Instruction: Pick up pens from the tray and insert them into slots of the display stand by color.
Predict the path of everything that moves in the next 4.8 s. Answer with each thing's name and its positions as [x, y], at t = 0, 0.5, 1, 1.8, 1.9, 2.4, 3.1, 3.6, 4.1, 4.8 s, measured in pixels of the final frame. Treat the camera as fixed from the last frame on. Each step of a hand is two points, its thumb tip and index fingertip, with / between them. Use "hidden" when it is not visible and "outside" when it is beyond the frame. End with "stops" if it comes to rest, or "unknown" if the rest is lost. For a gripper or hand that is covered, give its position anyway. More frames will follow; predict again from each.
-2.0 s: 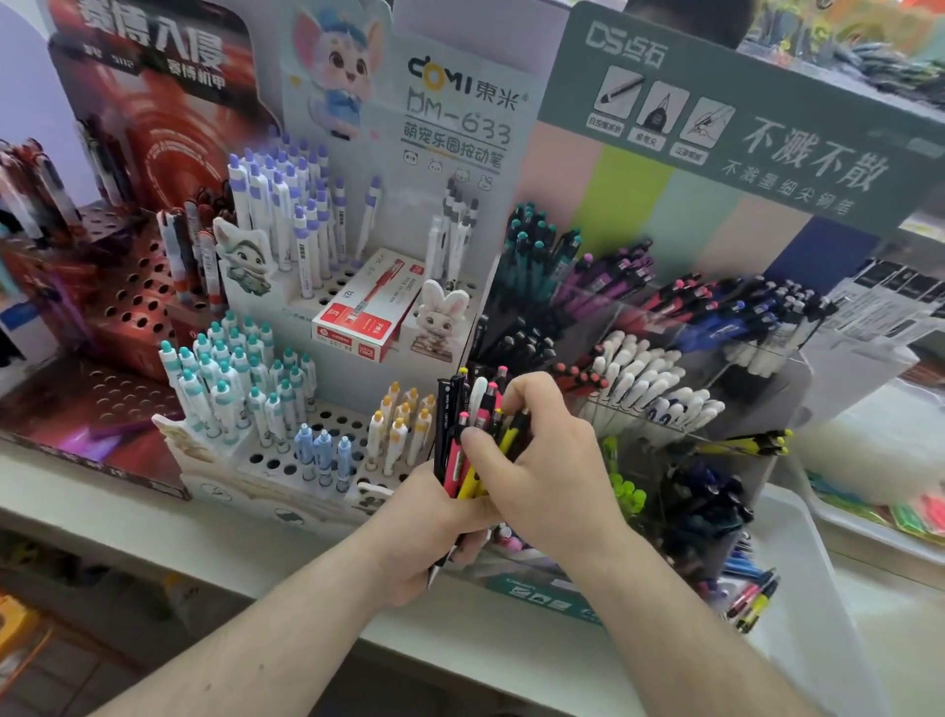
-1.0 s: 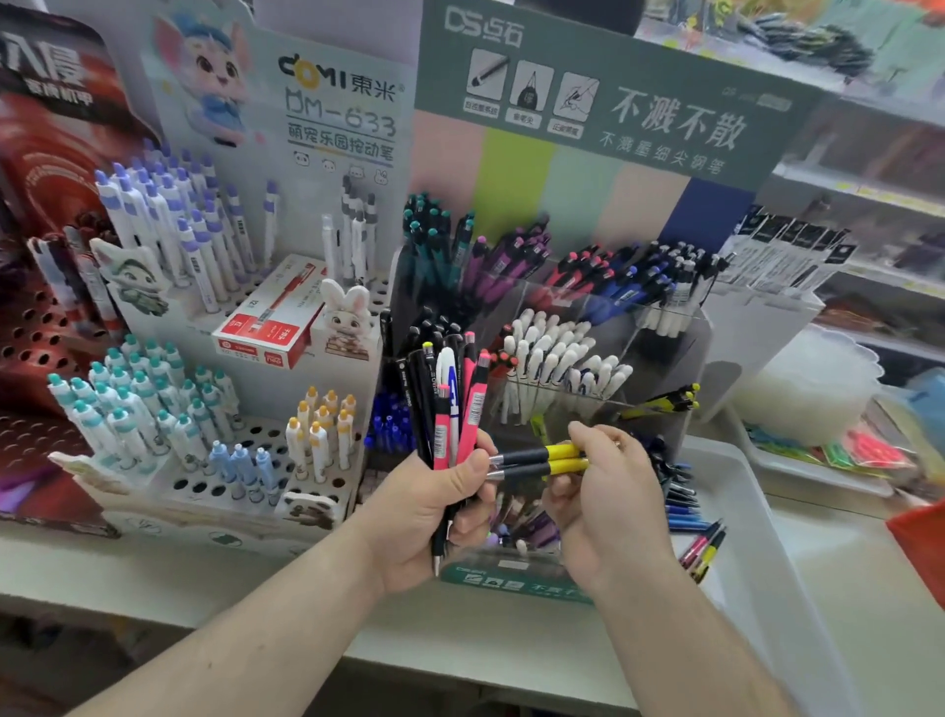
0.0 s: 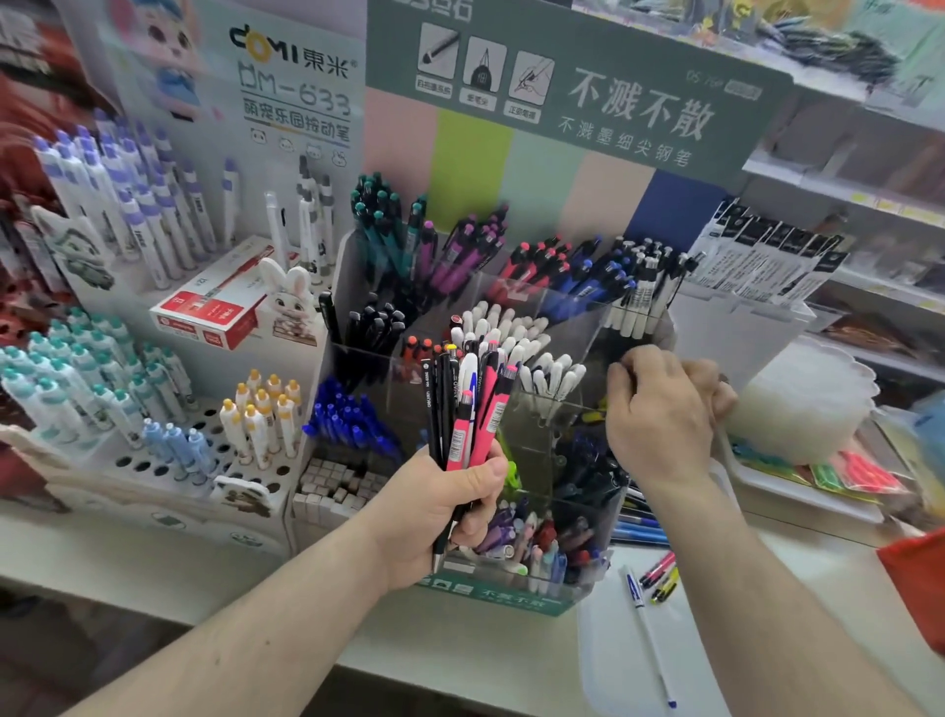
bunch of mostly black pens: [455, 432] [449, 433] [434, 422] [354, 416] [344, 409] [349, 397] [357, 370] [368, 368] [377, 382] [381, 391]
pair of pink and black pens: [489, 426] [485, 426] [469, 437] [488, 418] [499, 412] [491, 417] [571, 291] [556, 222] hidden hidden
white pen with blue clip: [467, 396] [462, 399] [460, 386] [376, 405] [363, 397] [363, 379] [373, 351] [386, 349] [396, 361] [399, 370]
pink and black pen: [459, 441] [452, 447] [438, 443] [364, 413] [351, 406] [352, 397] [365, 373] [378, 369] [388, 384] [390, 394]
left hand: [510, 470]/[499, 475] [507, 483]/[492, 485] [492, 489]/[481, 497] [402, 429]/[424, 454] [401, 421]/[411, 439] [401, 409]/[401, 426] [419, 388]/[413, 401] [429, 387]/[428, 397] [438, 404]/[437, 410] [439, 420]/[442, 417]
right hand: [621, 362]/[622, 374] [608, 376]/[604, 386] [464, 373]/[473, 335] [527, 355]/[530, 371] [544, 355]/[546, 372] [532, 377]/[526, 384] [636, 252]/[637, 252] [593, 173]/[593, 184] [501, 209]/[530, 256] [473, 245]/[535, 268]

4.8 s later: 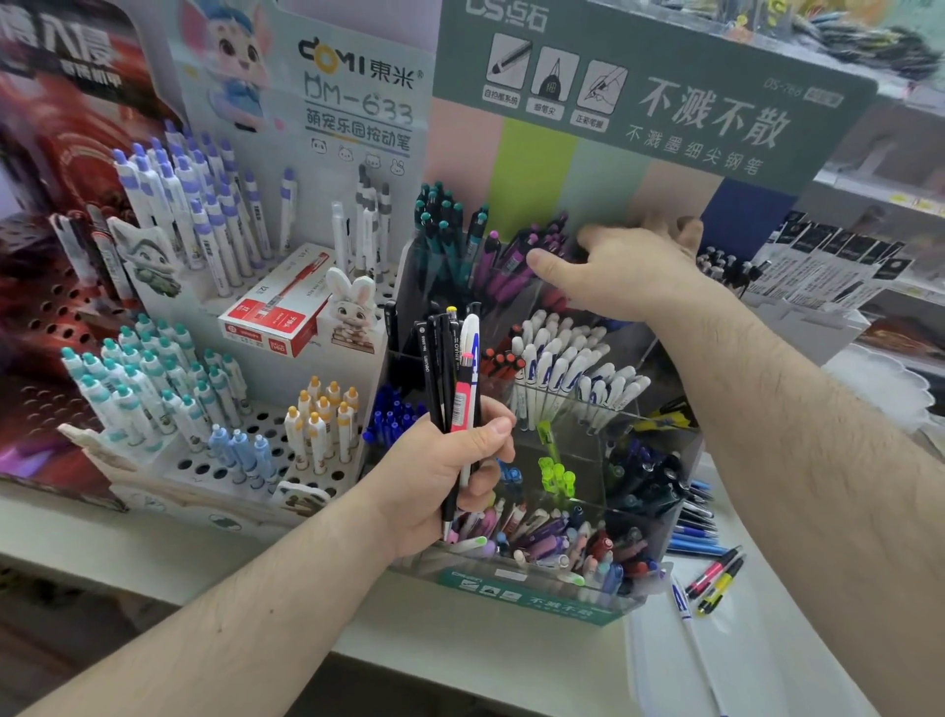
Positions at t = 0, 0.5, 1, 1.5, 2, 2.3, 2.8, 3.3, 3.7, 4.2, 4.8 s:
bunch of mostly black pens: [453, 402] [448, 409] [440, 432] [448, 443] [427, 437] [437, 434] [459, 434] [462, 439] [466, 437] [466, 432] [426, 406]
white pen with blue clip: [471, 381] [466, 387] [465, 398] [501, 455] [547, 457] [601, 426] [716, 359] hidden hidden hidden hidden
pink and black pen: [462, 405] [459, 412] [452, 435] [466, 446] [449, 445] [460, 442] [480, 450] [481, 457] [484, 458] [521, 447] [555, 411]
yellow and black pen: hidden hidden hidden [459, 420] [426, 417] [435, 417] [460, 421] [462, 430] [466, 431] [460, 425] [413, 391]
left hand: [512, 432]/[512, 429] [509, 442]/[511, 438] [500, 467]/[504, 464] [508, 450]/[508, 483] [479, 462]/[491, 477] [492, 466]/[501, 466] [521, 467]/[515, 487] [521, 472]/[509, 488] [520, 486]/[506, 491] [505, 460]/[481, 494] [472, 435]/[492, 434]
right hand: [535, 255]/[595, 277] [544, 241]/[586, 261] [538, 242]/[524, 257] [510, 389]/[534, 393] [614, 416]/[602, 417] [657, 404]/[671, 389] [790, 344]/[811, 322] [633, 341]/[607, 380] [572, 364]/[580, 335] [543, 393]/[548, 387] [601, 384]/[606, 372]

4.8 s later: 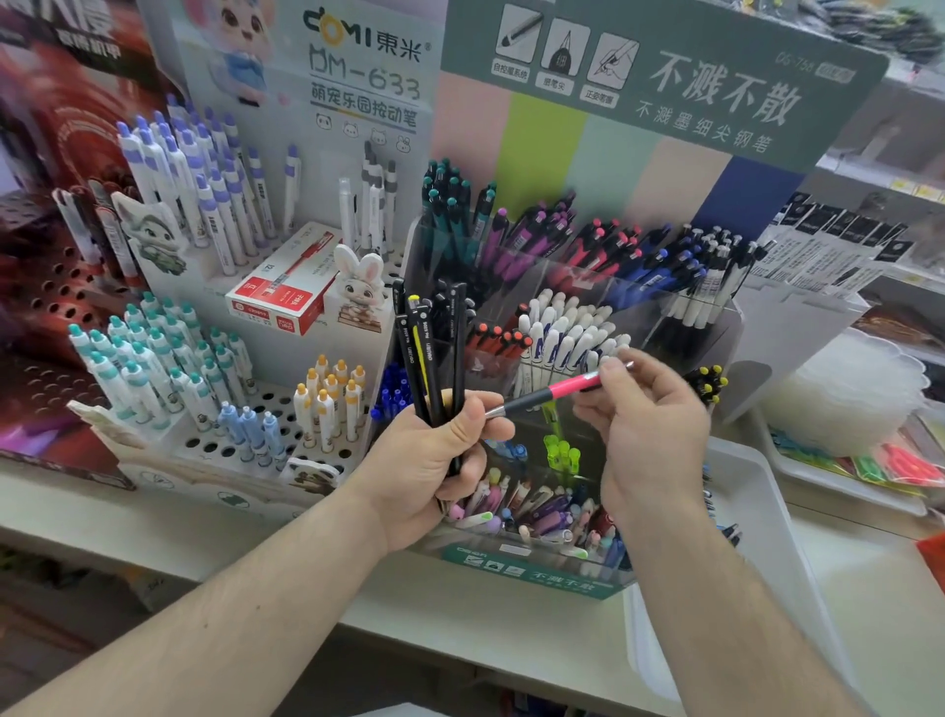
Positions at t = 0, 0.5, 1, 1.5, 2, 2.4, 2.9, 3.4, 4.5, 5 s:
bunch of mostly black pens: [436, 381] [452, 375] [448, 375] [446, 376] [450, 388] [444, 413] [369, 414] [338, 404] [328, 418] [339, 419]
pink and black pen: [561, 389] [649, 222] [578, 235] hidden hidden hidden hidden hidden hidden hidden
few black pens: [458, 362] [479, 360] [474, 359] [472, 364] [476, 367] [487, 399] [480, 407] [471, 409] [417, 285] hidden
yellow and black pen: [422, 367] [445, 365] [439, 365] [437, 370] [442, 388] [444, 413] [377, 394] [334, 392] [335, 410] [345, 418]
left hand: [482, 410]/[500, 410] [501, 413]/[511, 407] [494, 411]/[505, 409] [492, 418]/[502, 418] [498, 435]/[486, 453] [491, 468]/[486, 472] [405, 410]/[450, 419] [373, 409]/[431, 406] [378, 434]/[406, 437] [390, 448]/[411, 449]
right hand: [607, 361]/[612, 350] [698, 195]/[724, 162] [597, 210]/[608, 173] [564, 234]/[586, 202] [441, 343]/[464, 316] [456, 388]/[477, 362] [535, 375]/[532, 361] [520, 384]/[515, 377] [392, 281]/[430, 303] [390, 276]/[396, 261]

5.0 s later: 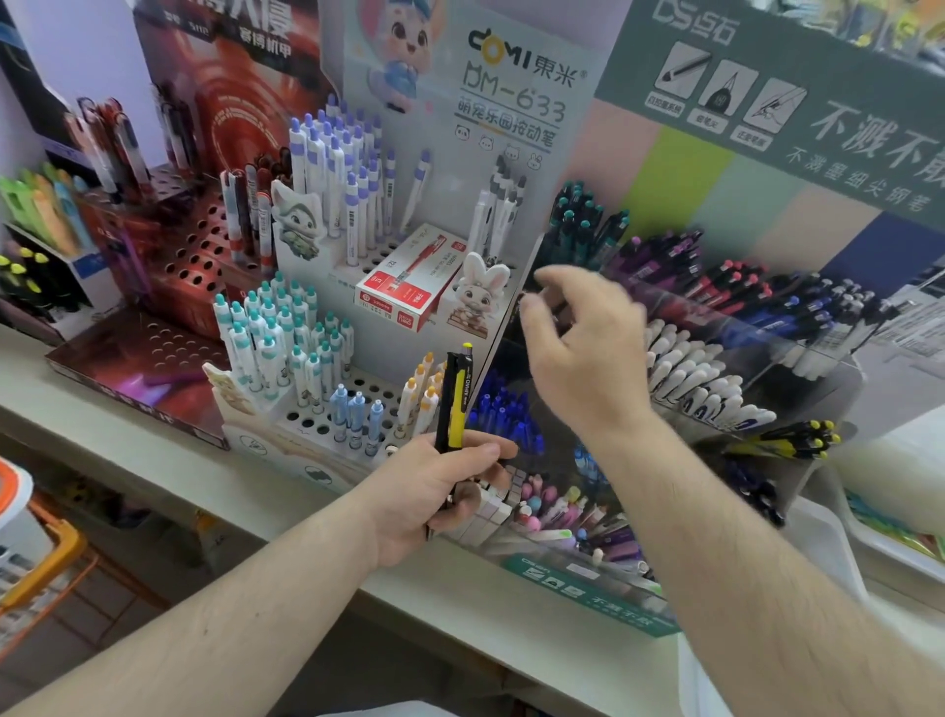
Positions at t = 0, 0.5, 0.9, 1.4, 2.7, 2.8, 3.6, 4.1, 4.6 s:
bunch of mostly black pens: [452, 417] [450, 416] [504, 428] [596, 436] [615, 451] [644, 425] [679, 292] hidden hidden
yellow and black pen: [458, 417] [563, 423] [632, 441] [890, 420] hidden hidden hidden hidden hidden
left hand: [498, 452]/[516, 457] [502, 436]/[527, 439] [562, 445]/[584, 436] [650, 462]/[674, 463] [632, 511]/[640, 517] [605, 472]/[620, 479] [492, 395]/[521, 394] [444, 362]/[569, 444] [483, 387]/[599, 473]
right hand: [530, 289]/[531, 275] [599, 392]/[619, 370] [686, 435]/[689, 418] outside [612, 423]/[627, 385] [640, 401]/[659, 367] [745, 279]/[779, 260] [529, 295]/[542, 293] [575, 341]/[574, 333]

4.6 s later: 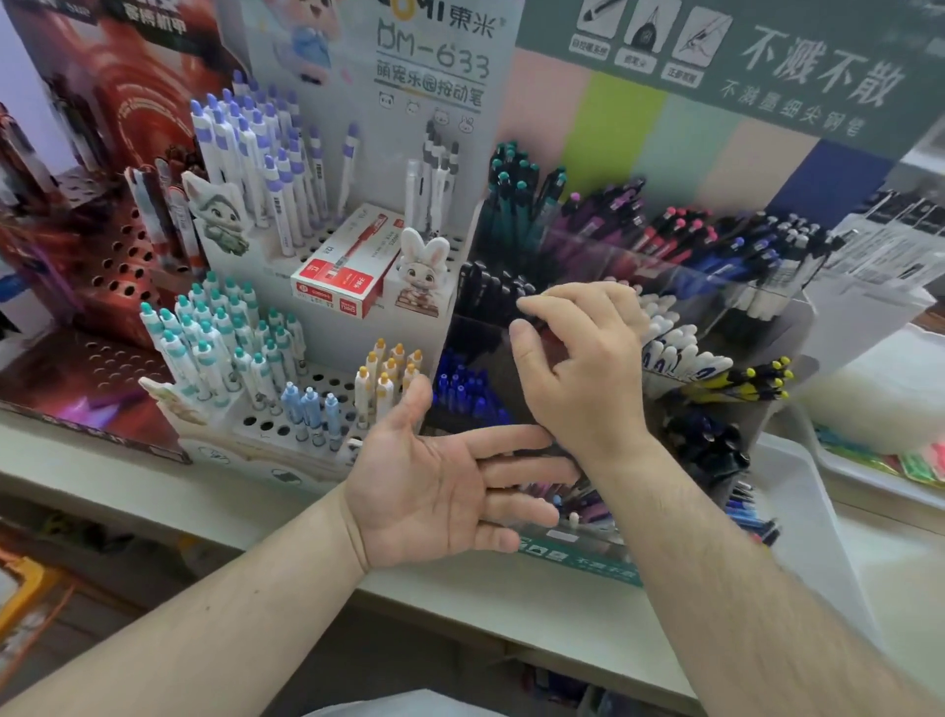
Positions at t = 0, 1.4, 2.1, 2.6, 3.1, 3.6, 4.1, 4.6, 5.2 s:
bunch of assorted pens: hidden [745, 554] [700, 520] [726, 542] [730, 560] [881, 513] [740, 435] [598, 417] [537, 427]
pair of light blue pens: hidden hidden hidden [688, 545] [700, 549] [934, 495] [776, 425] [632, 419] [568, 423]
left hand: [435, 369]/[561, 443] [731, 537]/[768, 543] [714, 528]/[744, 532] [724, 531]/[757, 532] [722, 525]/[753, 527] [702, 516]/[734, 518] [592, 441]/[657, 460] [539, 436]/[587, 440] [536, 517]/[563, 458]
right hand: [524, 310]/[523, 303] [778, 585]/[754, 536] [720, 534]/[708, 495] [713, 544]/[711, 531] [728, 576]/[725, 565] [832, 483]/[858, 488] [652, 432]/[666, 425] [531, 428]/[544, 438] [477, 456]/[485, 440]

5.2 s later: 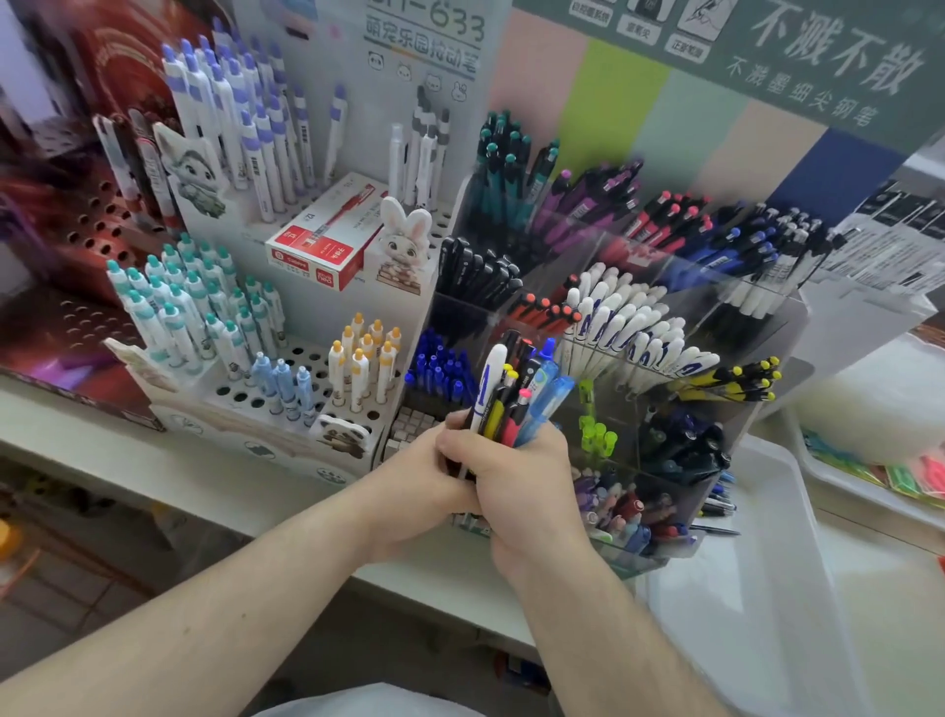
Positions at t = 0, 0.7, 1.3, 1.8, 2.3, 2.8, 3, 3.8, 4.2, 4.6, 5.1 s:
bunch of assorted pens: [505, 411] [468, 423] [479, 440] [448, 415] [460, 407] [425, 384] [434, 389] [437, 404] [434, 406] [430, 407] [445, 415]
pair of light blue pens: [540, 409] [496, 423] [516, 469] [576, 458] [583, 458] [546, 449] [622, 406] [541, 404] [536, 411] [531, 418] hidden
left hand: [501, 503]/[533, 445] [501, 486]/[502, 478] [501, 501]/[507, 500] [487, 464]/[496, 472] [499, 454]/[492, 469] [477, 439]/[466, 445] [485, 436]/[469, 455] [477, 460]/[465, 471] [473, 460]/[460, 467] [469, 464]/[457, 473] [484, 480]/[473, 484]
right hand: [444, 438]/[453, 422] [525, 378]/[560, 319] [530, 397]/[548, 402] [631, 404]/[634, 402] [647, 417]/[648, 410] [599, 422]/[594, 427] [702, 373]/[702, 380] [553, 376]/[558, 384] [511, 391]/[529, 377] [492, 439]/[539, 381] [483, 388]/[494, 337]

